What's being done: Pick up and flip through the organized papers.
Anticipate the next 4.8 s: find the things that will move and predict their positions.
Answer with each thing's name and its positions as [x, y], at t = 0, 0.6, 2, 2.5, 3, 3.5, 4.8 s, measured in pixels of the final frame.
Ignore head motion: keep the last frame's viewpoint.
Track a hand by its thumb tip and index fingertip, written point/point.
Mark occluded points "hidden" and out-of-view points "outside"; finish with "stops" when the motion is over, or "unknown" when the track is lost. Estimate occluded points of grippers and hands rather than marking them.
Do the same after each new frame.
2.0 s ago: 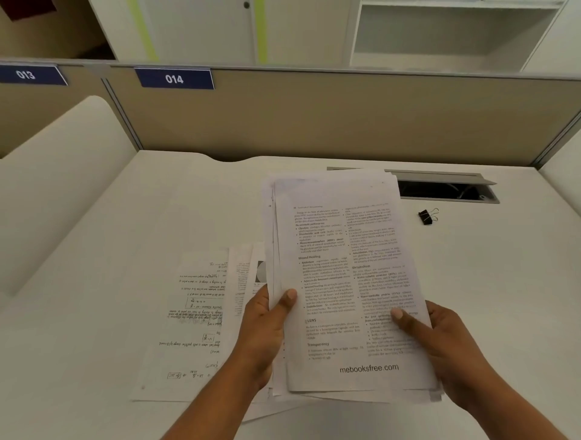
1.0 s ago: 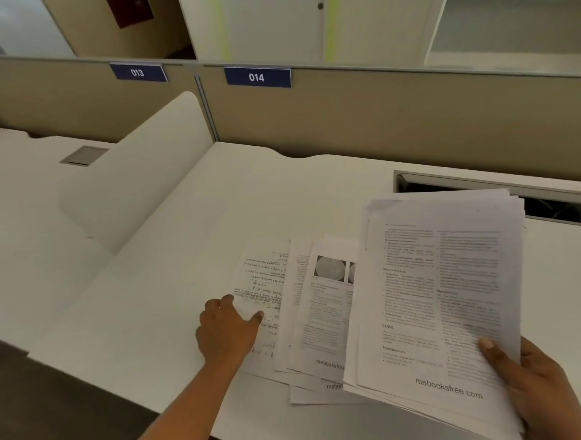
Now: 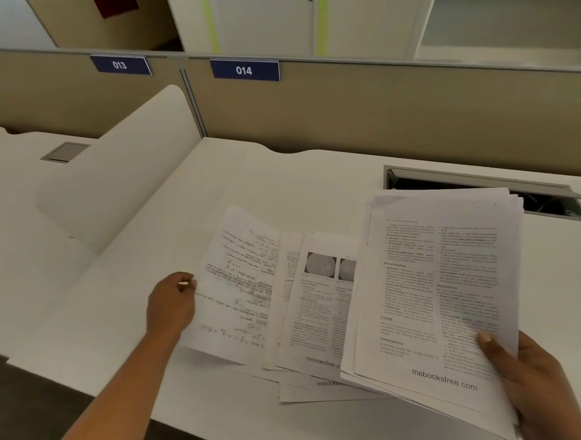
stack of printed papers: [438, 304] [419, 296] [395, 294] [403, 298] [428, 306] [431, 301] [422, 308]
handwritten notes sheet: [238, 289] [252, 228] [400, 291] [407, 298] [430, 306] [430, 300] [417, 308]
left hand: [190, 282]/[191, 279] [189, 245]/[194, 240] [342, 285]/[345, 273] [343, 281]/[349, 276] [278, 314]/[234, 295] [277, 321]/[218, 304] [243, 287]/[239, 300]
right hand: [475, 340]/[462, 334] [462, 331]/[453, 321] [482, 307]/[440, 305] [459, 327]/[445, 315] [479, 339]/[468, 327] [502, 347]/[470, 329] [469, 342]/[459, 338]

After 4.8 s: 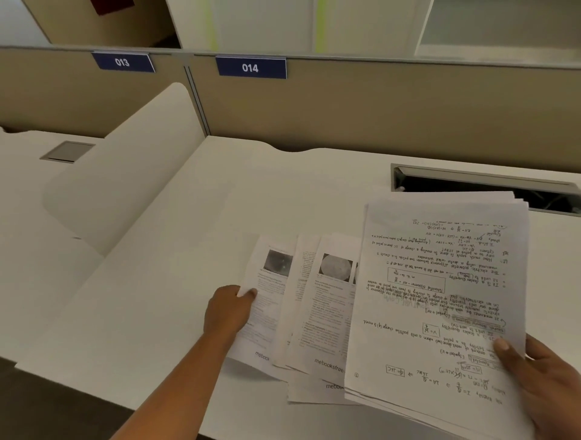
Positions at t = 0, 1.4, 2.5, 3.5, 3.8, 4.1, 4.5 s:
stack of printed papers: [442, 307] [385, 287] [452, 288] [493, 299] [491, 301] [485, 300] [483, 289]
printed page with dark and pale eye photos: [267, 307] [374, 279] [458, 281] [494, 294] [496, 295] [493, 293] [500, 282]
printed page with two round retina photos: [327, 310] [327, 310] [327, 310] [343, 319] [320, 286] [292, 233] [365, 233]
left hand: [256, 287]/[252, 300] [319, 260]/[323, 264] [349, 254]/[358, 263] [318, 304]/[312, 305] [286, 277]/[293, 275] [255, 249]/[256, 240] [321, 234]/[329, 240]
right hand: [493, 340]/[481, 336] [440, 311]/[428, 300] [501, 313]/[485, 304] [539, 333]/[522, 325] [535, 334]/[522, 323] [535, 331]/[522, 322] [513, 318]/[499, 308]

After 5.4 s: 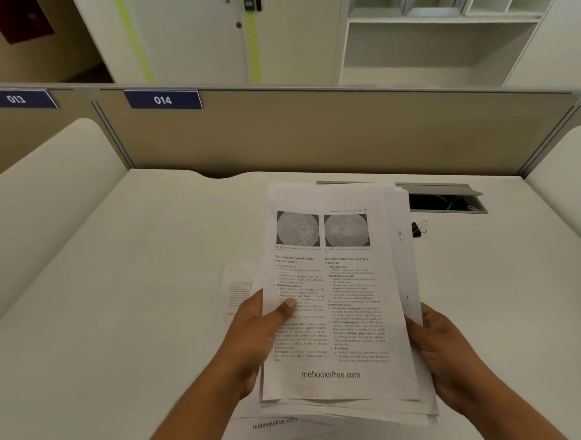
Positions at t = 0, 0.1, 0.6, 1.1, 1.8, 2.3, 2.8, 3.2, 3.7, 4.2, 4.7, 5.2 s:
stack of printed papers: [343, 298] [343, 299] [348, 302] [372, 310] [377, 324] [392, 325] [416, 331] [414, 332] [414, 328] [367, 319] [360, 318] [354, 315]
printed page with two round retina photos: [331, 290] [334, 289] [338, 301] [362, 306] [366, 321] [378, 324] [401, 329] [402, 330] [406, 323] hidden hidden hidden
page of dense single-column text: [304, 322] [304, 322] [304, 322] [304, 322] [281, 336] [289, 334] [300, 334] [271, 313] [297, 282] [360, 315] [357, 314] [351, 312]
left hand: [293, 298]/[297, 285] [294, 300]/[298, 287] [304, 316]/[300, 297] [259, 318]/[261, 332] [268, 375]/[232, 353] [281, 324]/[241, 312] [279, 320]/[254, 311] [220, 289]/[226, 290] [219, 266]/[226, 263] [287, 280]/[292, 277] [295, 287]/[306, 282] [286, 284]/[301, 287]
right hand: [392, 309]/[374, 305] [399, 306]/[377, 302] [388, 322]/[376, 310] [405, 333]/[395, 329] [414, 369]/[407, 345] [424, 355]/[417, 355] [449, 364]/[440, 359] [450, 360]/[441, 354] [425, 349]/[412, 341] [402, 353]/[396, 346] [406, 335]/[394, 342] [406, 336]/[391, 320]

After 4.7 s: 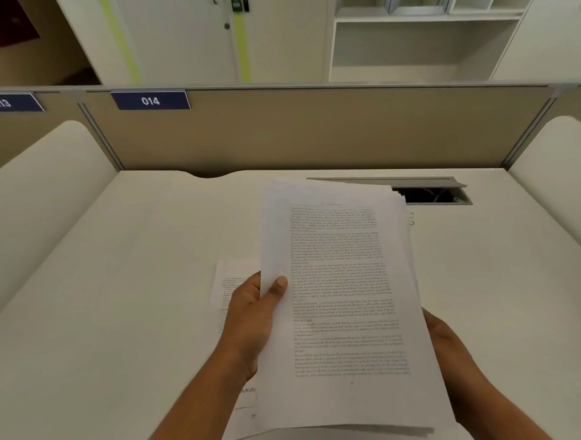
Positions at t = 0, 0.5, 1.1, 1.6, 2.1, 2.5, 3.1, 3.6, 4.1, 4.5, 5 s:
stack of printed papers: [345, 304] [340, 301] [376, 296] [379, 296] [381, 299] [387, 302] [401, 301] [374, 294] [352, 302] [327, 333] [301, 303]
page of dense single-column text: [343, 301] [337, 300] [374, 296] [375, 297] [377, 299] [385, 302] [399, 299] [374, 294] [354, 302] [327, 333] [301, 303]
printed page with eye and face illustrations: [230, 290] [230, 290] [254, 330] [254, 330] [265, 325] [287, 322] [315, 273] hidden hidden hidden hidden
left hand: [282, 276]/[293, 272] [274, 274]/[288, 277] [236, 338]/[201, 340] [243, 347]/[202, 344] [240, 335]/[236, 331] [276, 332]/[283, 326] [332, 318]/[340, 317] [291, 289]/[319, 288] [297, 301]/[305, 295] [285, 326]/[286, 321] [252, 315]/[257, 312]
right hand: [389, 317]/[378, 325] [389, 319]/[376, 305] [408, 331]/[395, 319] [409, 330]/[397, 321] [413, 329]/[403, 321] [421, 336]/[409, 324] [445, 332]/[431, 319] [427, 319]/[412, 308] [394, 312]/[380, 302] [357, 329]/[354, 320] [352, 300]/[342, 293]

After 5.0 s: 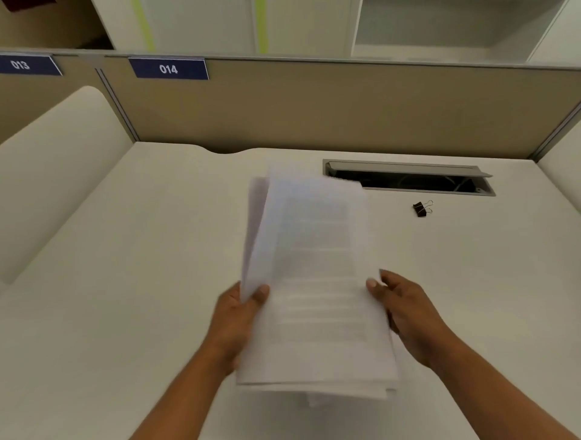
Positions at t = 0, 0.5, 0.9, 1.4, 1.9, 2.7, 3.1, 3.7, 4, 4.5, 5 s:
stack of printed papers: [315, 281] [262, 258] [264, 271] [277, 279] [273, 276] [306, 273] [320, 270] [325, 271] [313, 266] [280, 280] [278, 279]
page of dense single-column text: [315, 281] [263, 256] [266, 269] [279, 277] [276, 274] hidden hidden hidden hidden hidden hidden
printed page with anatomical line diagrams: hidden [349, 300] [377, 297] [381, 292] [424, 233] [320, 264] [327, 260] [327, 264] [313, 260] [283, 275] [280, 274]
printed page with two close-up eye photos: hidden [401, 270] [401, 270] [401, 270] [401, 270] [401, 270] [401, 270] [401, 270] [401, 270] [393, 312] [395, 310]
left hand: [265, 290]/[270, 287] [223, 270]/[226, 260] [225, 282]/[229, 273] [235, 287]/[239, 279] [237, 283]/[240, 276] [263, 272]/[281, 271] [265, 268]/[287, 268] [284, 275]/[289, 268] [273, 273]/[278, 264] [243, 284]/[247, 274] [241, 285]/[244, 276]
right hand: [367, 282]/[357, 274] [359, 342]/[359, 312] [387, 330]/[416, 318] [415, 317]/[416, 327] [449, 283]/[437, 290] [362, 308]/[372, 308] [369, 303]/[370, 299] [363, 308]/[387, 271] [399, 272]/[387, 281] [408, 351]/[456, 344] [427, 334]/[440, 339]

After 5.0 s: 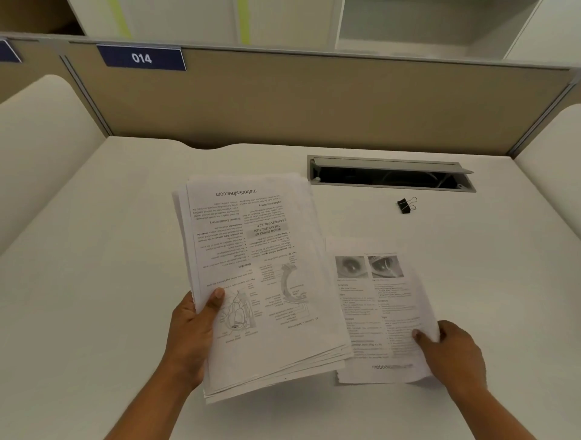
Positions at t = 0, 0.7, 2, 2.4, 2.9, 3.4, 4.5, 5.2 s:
stack of printed papers: [261, 281] [261, 275] [311, 284] [304, 278] [307, 276] [314, 277] [271, 268] [265, 283]
printed page with two close-up eye photos: [381, 310] [409, 230] [360, 235] [390, 223] [339, 250] [311, 272] [275, 267] [271, 282]
printed page with round photo and grid: hidden hidden [293, 291] [300, 279] [264, 270] hidden hidden hidden
left hand: [222, 289]/[225, 279] [224, 280]/[228, 270] [255, 275]/[277, 273] [261, 277]/[267, 271] [256, 274]/[268, 273] [241, 274]/[272, 271] [230, 290]/[234, 276] [222, 301]/[226, 290]
right hand: [413, 332]/[425, 336] [457, 276]/[446, 276] [407, 281]/[388, 283] [439, 276]/[427, 272] [408, 279]/[405, 278] [367, 300]/[383, 278] [412, 322]/[442, 310] [394, 349]/[423, 351]

